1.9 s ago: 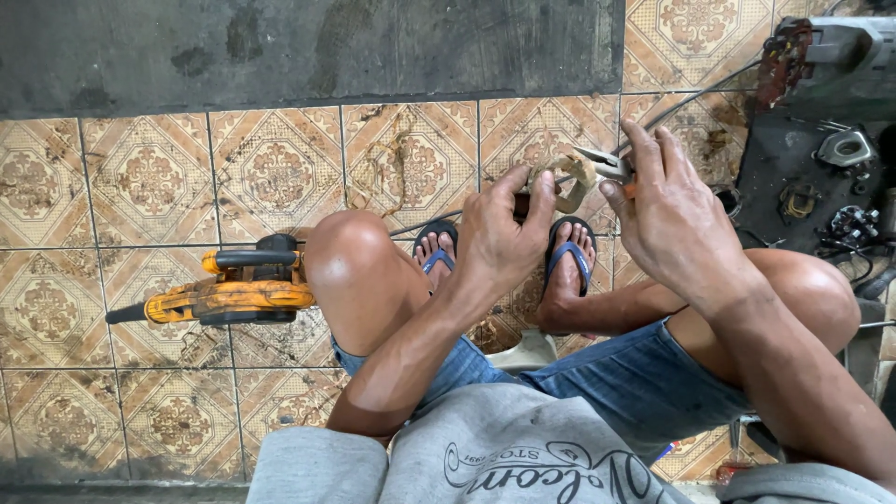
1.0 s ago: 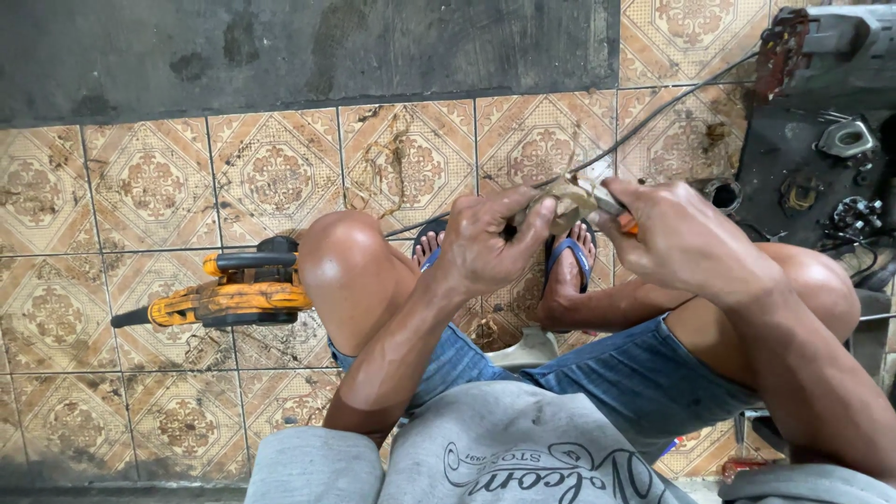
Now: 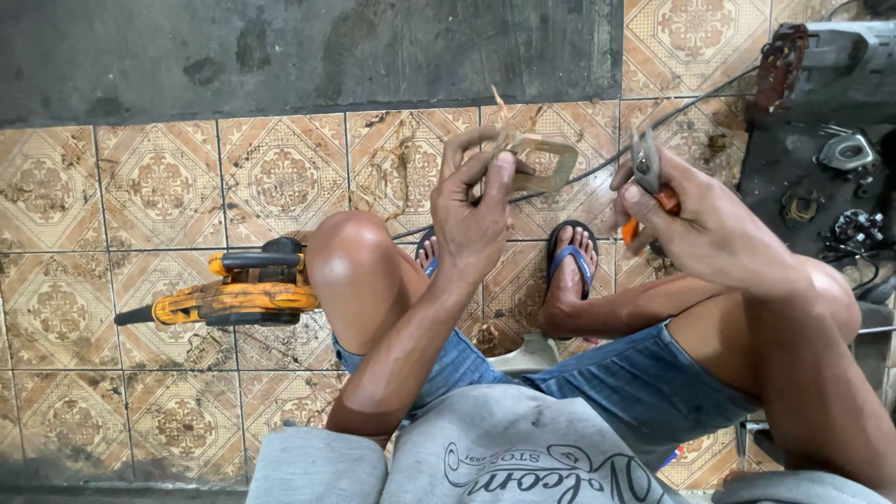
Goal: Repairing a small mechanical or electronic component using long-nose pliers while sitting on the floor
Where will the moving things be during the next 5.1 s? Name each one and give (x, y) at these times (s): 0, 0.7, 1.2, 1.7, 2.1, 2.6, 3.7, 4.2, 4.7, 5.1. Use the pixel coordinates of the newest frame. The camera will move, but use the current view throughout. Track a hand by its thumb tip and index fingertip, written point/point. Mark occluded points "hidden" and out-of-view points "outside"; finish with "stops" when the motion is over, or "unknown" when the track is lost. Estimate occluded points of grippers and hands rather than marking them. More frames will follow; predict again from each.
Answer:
orange-handled long-nose pliers: (648, 182) (660, 168) (613, 192) (607, 186) (607, 192) (636, 197) (622, 210) (615, 222) (605, 245) (658, 208)
tape-wrapped copper field coil assembly: (533, 162) (533, 160) (537, 157) (550, 165) (542, 172) (557, 175) (542, 199) (550, 211) (568, 214) (530, 181)
left hand: (506, 158)/(522, 162) (499, 153)/(521, 165) (512, 151)/(533, 161) (534, 162)/(550, 175) (519, 151)/(533, 179) (512, 150)/(537, 170) (520, 179)/(526, 195) (524, 203)/(529, 203) (538, 193)/(552, 196) (503, 166)/(508, 187)
right hand: (623, 195)/(620, 197) (626, 195)/(688, 149) (619, 205)/(653, 218) (597, 208)/(633, 197) (589, 223)/(626, 212) (662, 205)/(646, 223) (625, 235)/(628, 232) (624, 230)/(626, 244) (615, 240)/(628, 275) (665, 217)/(653, 230)

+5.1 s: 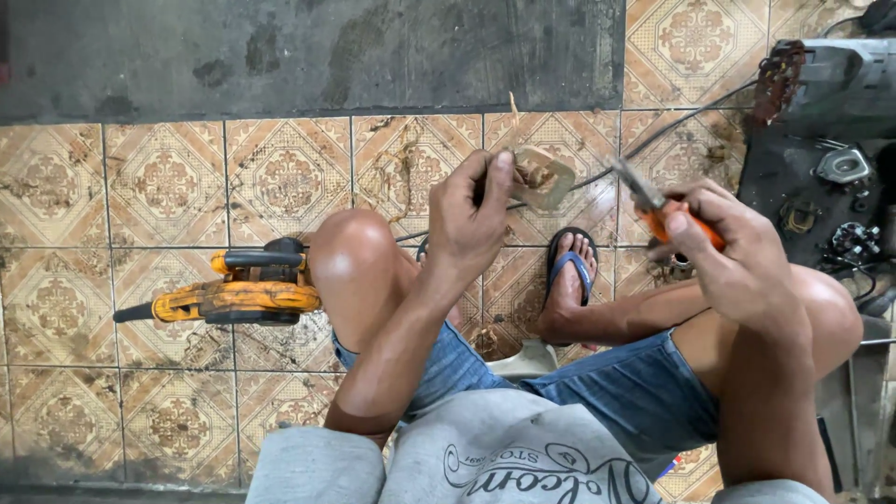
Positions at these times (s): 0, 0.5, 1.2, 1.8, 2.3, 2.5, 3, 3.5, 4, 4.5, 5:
orange-handled long-nose pliers: (659, 209) (599, 212) (593, 228) (627, 212) (607, 198) (602, 196) (611, 199) (602, 199) (606, 194) (618, 196) (625, 193)
tape-wrapped copper field coil assembly: (535, 178) (536, 176) (533, 183) (553, 173) (518, 166) (521, 167) (525, 168) (529, 168) (524, 162) (534, 163) (542, 168)
left hand: (509, 162)/(513, 185) (530, 170)/(518, 182) (511, 157)/(519, 193) (530, 150)/(540, 177) (483, 143)/(501, 170) (483, 146)/(501, 173) (489, 148)/(507, 173) (500, 145)/(514, 173) (493, 146)/(513, 174) (506, 144)/(507, 180) (518, 150)/(532, 167)
right hand: (666, 217)/(654, 231) (596, 225)/(606, 223) (592, 236)/(611, 247) (658, 197)/(633, 239) (593, 222)/(621, 230) (584, 218)/(621, 226) (592, 218)/(628, 223) (578, 221)/(614, 232) (595, 219)/(621, 215) (624, 222)/(631, 204) (616, 213)/(637, 191)

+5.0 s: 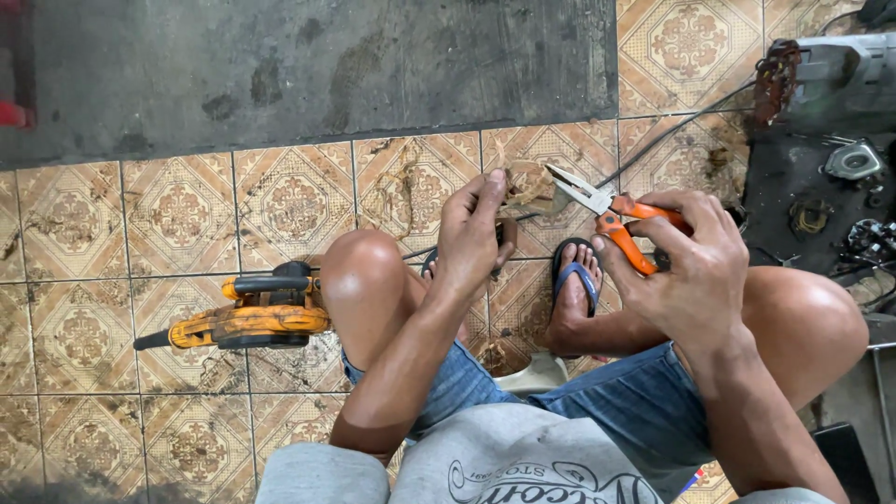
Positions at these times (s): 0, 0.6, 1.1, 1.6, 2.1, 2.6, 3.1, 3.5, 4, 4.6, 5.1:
orange-handled long-nose pliers: (609, 211) (644, 207) (614, 239) (615, 253) (668, 248) (620, 245) (611, 243) (614, 247) (614, 254) (647, 209) (624, 242)
tape-wrapped copper field coil assembly: (526, 190) (556, 199) (549, 216) (560, 222) (531, 196) (529, 200) (541, 207) (549, 212) (537, 199) (572, 201) (530, 208)
left hand: (501, 174)/(518, 189) (529, 202)/(535, 219) (516, 207)/(524, 225) (526, 202)/(541, 220) (493, 184)/(499, 211) (505, 189)/(511, 201) (529, 201)/(521, 209) (552, 212)/(544, 208) (506, 168)/(513, 204) (536, 189)/(551, 211) (506, 198)/(505, 216)
right hand: (602, 232)/(621, 209) (644, 228)/(659, 233) (635, 247)/(626, 274) (632, 262)/(624, 286) (693, 259)/(664, 272) (633, 260)/(635, 277) (615, 253)/(615, 268) (619, 255)/(620, 267) (620, 262)/(637, 284) (687, 208)/(653, 243) (645, 251)/(624, 268)

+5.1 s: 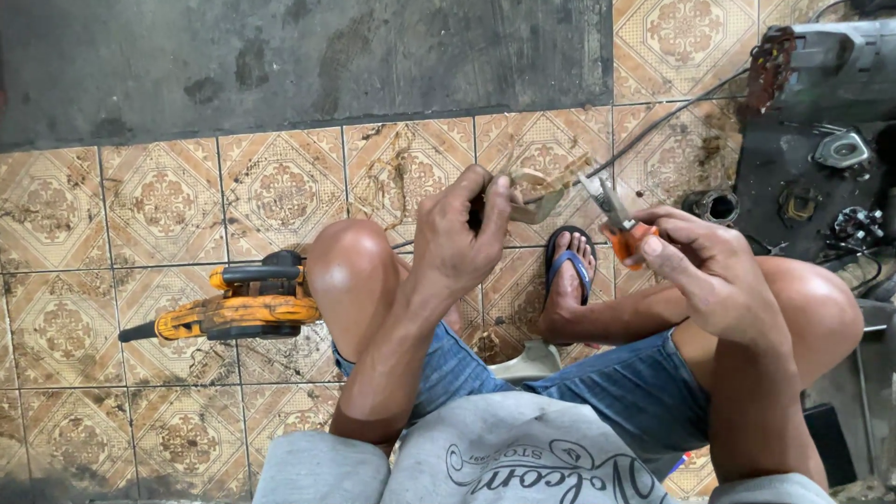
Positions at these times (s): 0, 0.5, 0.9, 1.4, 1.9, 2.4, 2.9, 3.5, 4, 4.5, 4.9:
orange-handled long-nose pliers: (623, 231) (655, 203) (623, 213) (643, 218) (595, 224) (604, 232) (606, 235) (605, 232) (567, 276) (540, 273) (544, 276)
tape-wrapped copper field coil assembly: (529, 196) (541, 205) (505, 193) (492, 192) (518, 203) (519, 204) (522, 211) (525, 203) (483, 231) (460, 236) (460, 233)
left hand: (506, 186)/(503, 204) (514, 190)/(509, 217) (466, 167)/(473, 203) (463, 176)/(467, 209) (496, 183)/(490, 213) (498, 184)/(509, 213) (496, 194)/(507, 218) (493, 181)/(498, 205) (429, 168)/(476, 216) (404, 166)/(462, 210) (400, 178)/(455, 214)
right hand: (644, 240)/(622, 257) (695, 210)/(662, 221) (668, 216)/(637, 225) (662, 234)/(635, 233) (604, 238)/(599, 244) (608, 244)/(604, 243) (616, 243)/(629, 265) (615, 246)/(635, 262) (591, 281)/(579, 295) (564, 280)/(560, 300) (562, 282)/(557, 293)

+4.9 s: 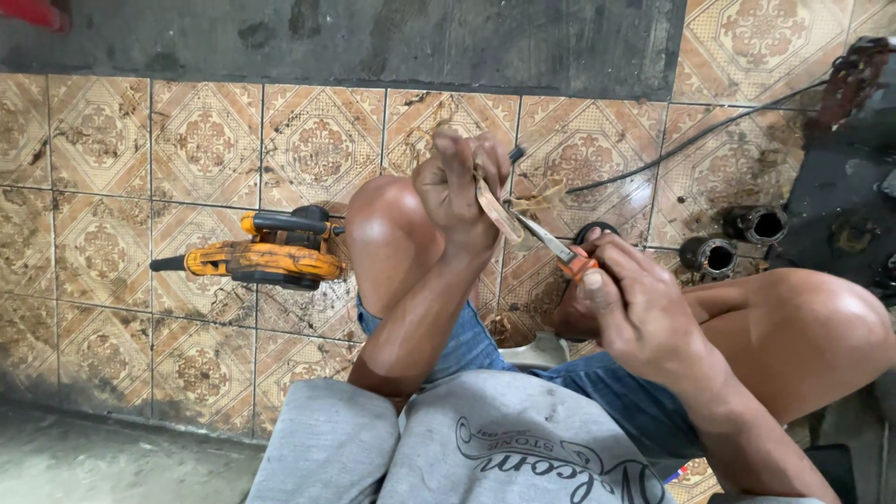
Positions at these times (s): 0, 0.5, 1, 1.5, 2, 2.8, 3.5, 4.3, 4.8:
orange-handled long-nose pliers: (574, 260) (648, 219) (626, 221) (620, 219) (616, 221) (646, 240) (671, 206) (637, 213) (641, 214)
tape-wrapped copper field coil assembly: (496, 204) (528, 132) (555, 162) (558, 163) (574, 174) (575, 178) (567, 175) (564, 177) (575, 187)
left hand: (443, 139)/(493, 184) (525, 125)/(534, 114) (559, 147)/(540, 177) (580, 153)/(556, 172) (593, 174)/(570, 181) (564, 141)/(557, 174) (543, 144)/(548, 166) (548, 144)/(571, 155) (569, 144)/(568, 173)
right hand: (592, 269)/(584, 280) (674, 233)/(641, 223) (636, 236)/(628, 236) (619, 234)/(634, 249) (623, 233)/(628, 249) (676, 261)/(638, 268) (695, 226)/(670, 221) (660, 265)/(671, 229) (664, 234)/(639, 221)

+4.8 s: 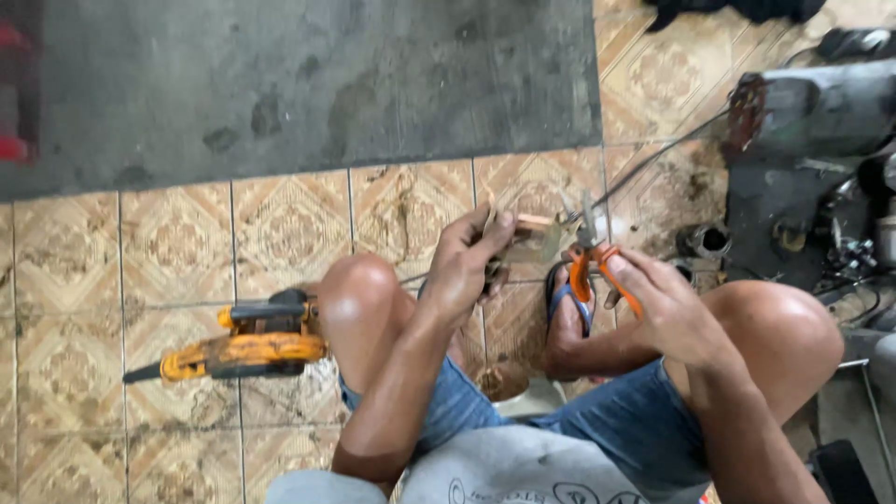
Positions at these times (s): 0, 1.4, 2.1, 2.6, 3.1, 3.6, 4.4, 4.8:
orange-handled long-nose pliers: (592, 249) (594, 256) (601, 258) (607, 267) (604, 262) (610, 243) (581, 253) (580, 251)
tape-wrapped copper field coil assembly: (524, 238) (512, 229) (515, 229) (516, 245) (522, 258) (507, 237) (504, 231) (500, 231)
left hand: (510, 203)/(516, 226) (486, 198)/(492, 227) (496, 200)/(504, 222) (500, 205)/(494, 245) (521, 214)/(503, 257) (478, 202)/(492, 233) stops
right hand: (615, 265)/(592, 256) (609, 266)/(611, 290) (588, 290)/(596, 290) (588, 295)/(592, 285) (588, 286)/(591, 282) (608, 262)/(604, 268) (570, 270)/(593, 272) (573, 268)/(594, 269)

